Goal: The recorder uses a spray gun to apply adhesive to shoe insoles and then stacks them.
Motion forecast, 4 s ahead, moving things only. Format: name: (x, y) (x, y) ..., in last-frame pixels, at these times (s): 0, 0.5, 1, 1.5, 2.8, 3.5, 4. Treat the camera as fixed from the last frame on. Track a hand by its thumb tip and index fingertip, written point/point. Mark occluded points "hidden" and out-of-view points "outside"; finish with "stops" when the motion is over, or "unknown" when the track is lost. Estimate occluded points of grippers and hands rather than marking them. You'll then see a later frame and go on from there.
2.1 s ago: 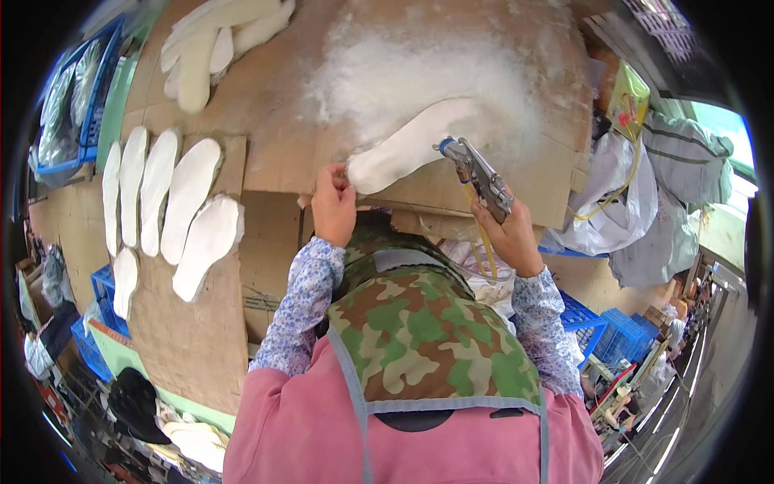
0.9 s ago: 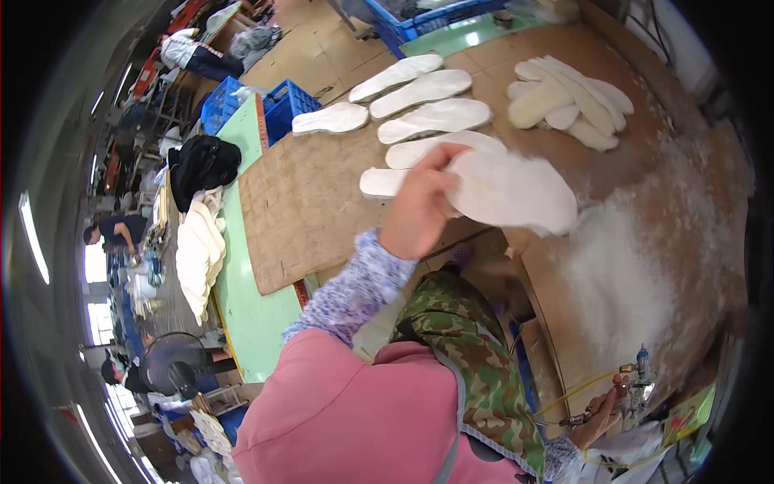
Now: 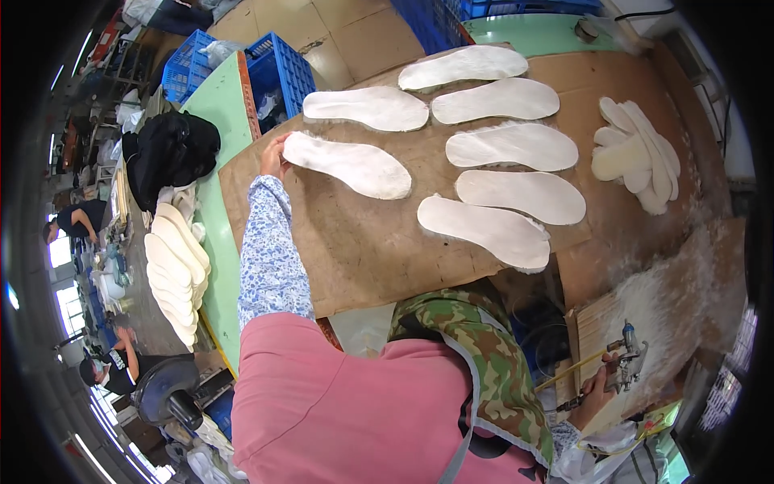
metal spray gun with blue nozzle: (628, 359) (629, 354) (626, 356) (625, 360) (623, 400) (606, 422) (601, 424)
white fleece-backed insole: (348, 165) (352, 159) (361, 151) (365, 147) stops
white fleece-backed insole: hidden hidden hidden hidden hidden (667, 155) (658, 183)
left hand: (283, 145)/(288, 135) (358, 184)/(332, 170) (358, 181)/(338, 167) (322, 155)/(304, 149) (598, 158)/(597, 153) (674, 119)/(674, 112) (676, 169)/(680, 168)
right hand: (603, 368)/(613, 355) (606, 365)/(617, 353) (603, 367)/(615, 354) (602, 370)/(613, 357) (604, 408)/(615, 397) (590, 425)/(599, 418) (586, 426)/(596, 420)

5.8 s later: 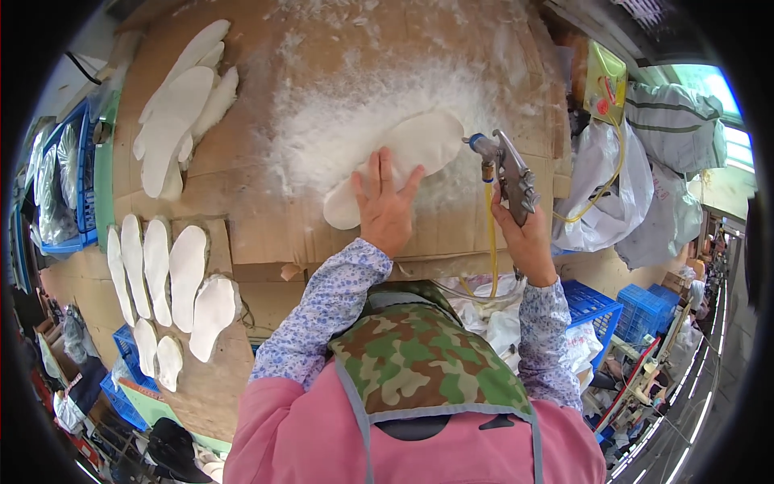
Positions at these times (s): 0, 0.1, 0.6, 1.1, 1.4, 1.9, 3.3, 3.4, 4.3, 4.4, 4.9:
metal spray gun with blue nozzle: (510, 172) (514, 171) (469, 188) (422, 226) (401, 248) (452, 210) (538, 183) (544, 191) (562, 178) (559, 155) (545, 148)
white fleece-backed insole: hidden (396, 165) (391, 159) (388, 167) (388, 167) (388, 167) (384, 178) (382, 170) (416, 137) (415, 137) (424, 155)
right hand: (496, 207)/(498, 196) (497, 205)/(501, 193) (462, 225)/(463, 210) (429, 260)/(432, 247) (413, 277)/(413, 258) (450, 247)/(454, 233) (525, 217)/(522, 195) (529, 225)/(528, 203) (554, 193)/(542, 184) (551, 171)/(541, 169) (492, 149)/(493, 135)

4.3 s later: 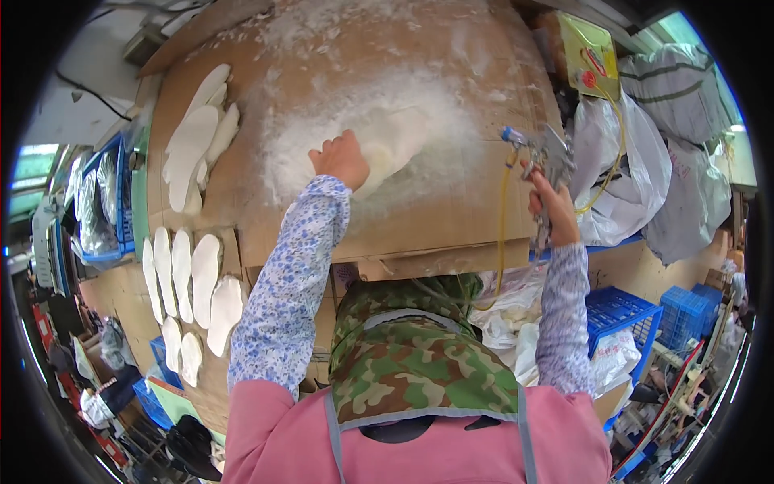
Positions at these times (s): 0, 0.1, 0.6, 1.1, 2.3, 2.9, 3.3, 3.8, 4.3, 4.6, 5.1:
metal spray gun with blue nozzle: (544, 157) (541, 136) (527, 133) (527, 133) (527, 133) (527, 133) (527, 133) (527, 133) (530, 144) (532, 143) (581, 156)
white fleece-backed insole: (387, 142) (386, 142) (378, 155) (366, 168) (221, 372) (211, 377) stops
white fleece-backed insole: (189, 154) (189, 154) (189, 154) (189, 154) (189, 154) (189, 154) (189, 154) (192, 154) (195, 147) (234, 122) (372, 155)
left hand: (355, 156)/(352, 145) (351, 160)/(352, 148) (339, 192)/(346, 183) (322, 207)/(328, 199) (210, 391)/(205, 390) (200, 396)/(203, 395) (192, 370)/(200, 373) (188, 207)/(184, 204) (177, 183)/(169, 167) (206, 125)/(207, 76) (330, 209)/(341, 185)
right hand: (536, 175)/(526, 169) (535, 154)/(528, 155) (464, 141)/(466, 128) (419, 119)/(423, 113) (223, 357)/(215, 352) (225, 356)/(219, 357) (252, 348)/(247, 350) (308, 291)/(311, 288) (518, 213)/(530, 203) (532, 180)/(545, 173) (565, 217)/(563, 187)

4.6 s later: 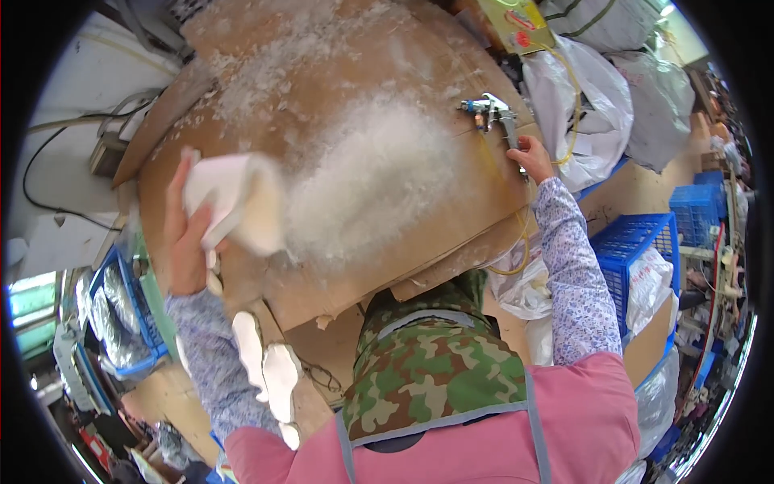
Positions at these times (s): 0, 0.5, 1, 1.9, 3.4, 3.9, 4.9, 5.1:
metal spray gun with blue nozzle: (497, 117) (546, 112) (473, 161) (456, 208) (397, 225) (537, 162) (482, 156) (443, 185)
white fleece-backed insole: (232, 197) (365, 185) stops
left hand: (210, 207)/(192, 162) (347, 247)/(348, 222) (345, 256)/(339, 240) (357, 215)/(361, 204) (360, 337)/(368, 332) (419, 294)/(422, 291) (442, 255)/(437, 258) (401, 263)/(400, 262)
right hand: (511, 151)/(520, 139) (555, 170)/(542, 145) (485, 210)/(470, 195) (470, 249)/(461, 228) (427, 282)/(406, 269) (543, 224)/(518, 192) (498, 203)/(486, 187) (465, 222)/(455, 212)

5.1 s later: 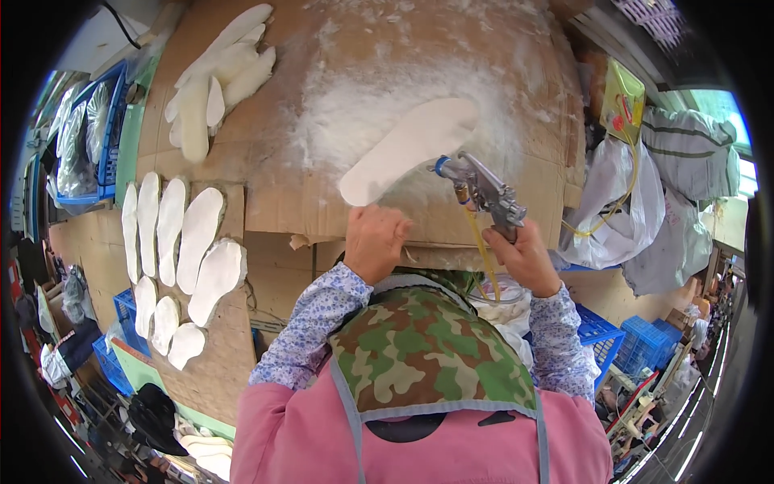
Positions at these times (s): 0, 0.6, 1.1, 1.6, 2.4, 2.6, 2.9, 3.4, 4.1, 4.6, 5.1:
metal spray gun with blue nozzle: (485, 190) (436, 176) (492, 145) (507, 151) (494, 154) (465, 165) (434, 186) (383, 219) (487, 151) (566, 180) (559, 172)
white fleece-backed insole: (408, 148) (411, 145) (410, 146) (408, 146) (403, 147) (401, 146) (397, 151) (397, 151) (396, 154) (408, 140) (228, 260)
left hand: (403, 233)/(402, 231) (380, 211)/(390, 182) (377, 214)/(388, 187) (376, 218)/(387, 189) (371, 224)/(381, 196) (366, 229)/(371, 200) (359, 235)/(364, 208) (359, 243)/(360, 214) (346, 211)/(328, 187) (363, 171)/(358, 142) (198, 309)/(181, 260)
right hand: (488, 235)/(484, 220) (462, 219)/(459, 194) (496, 191)/(497, 173) (507, 196)/(507, 183) (496, 199)/(495, 186) (475, 210)/(474, 198) (455, 229)/(452, 212) (424, 251)/(415, 228) (490, 195)/(488, 183) (553, 195)/(551, 185) (547, 188)/(551, 196)

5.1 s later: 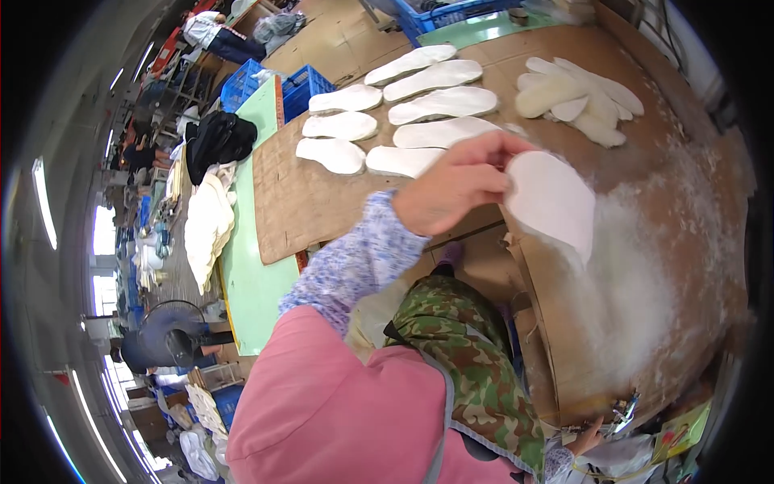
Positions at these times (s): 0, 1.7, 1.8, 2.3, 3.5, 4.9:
metal spray gun with blue nozzle: (622, 416) hidden (616, 377) (629, 413) (623, 418) (626, 372)
white fleece-backed insole: (550, 203) (332, 182) stops
white fleece-backed insole: (547, 94) (547, 94) (547, 94) (547, 94) (594, 276) (599, 290)
left hand: (508, 186)/(532, 154) (278, 182)/(279, 183) (280, 170)/(279, 171) (525, 119)/(520, 102) (603, 241)/(612, 251) (534, 268)/(541, 260)
right hand: (602, 416)/(594, 423) (427, 238)/(433, 236) (466, 256)/(468, 252) (608, 424)/(615, 424) (630, 324)/(628, 313) (586, 389)/(596, 374)

